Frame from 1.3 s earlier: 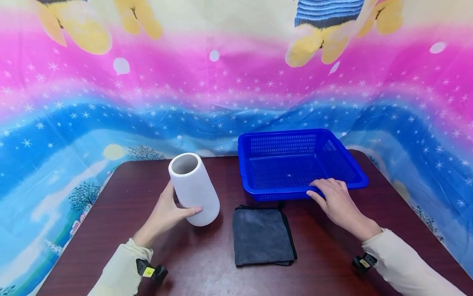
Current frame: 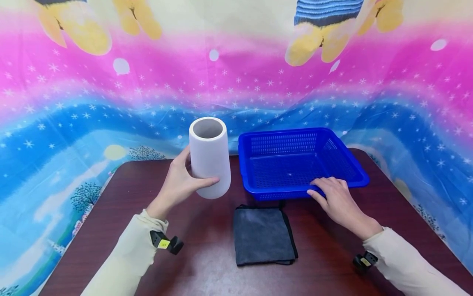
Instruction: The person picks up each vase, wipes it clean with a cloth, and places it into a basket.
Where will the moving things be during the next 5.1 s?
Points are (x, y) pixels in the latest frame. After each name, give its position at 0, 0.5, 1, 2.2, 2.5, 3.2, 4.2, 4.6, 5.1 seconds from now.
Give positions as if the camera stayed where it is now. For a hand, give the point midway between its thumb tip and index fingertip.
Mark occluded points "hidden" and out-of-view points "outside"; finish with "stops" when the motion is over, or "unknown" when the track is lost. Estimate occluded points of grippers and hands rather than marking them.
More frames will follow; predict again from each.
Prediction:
white ceramic vase: (210, 158) (222, 146) (240, 139) (281, 145) (287, 150) (293, 160) (290, 170) (289, 173) (289, 176)
left hand: (214, 162) (226, 149) (243, 140) (282, 144) (288, 149) (294, 162) (298, 173) (295, 174) (296, 176)

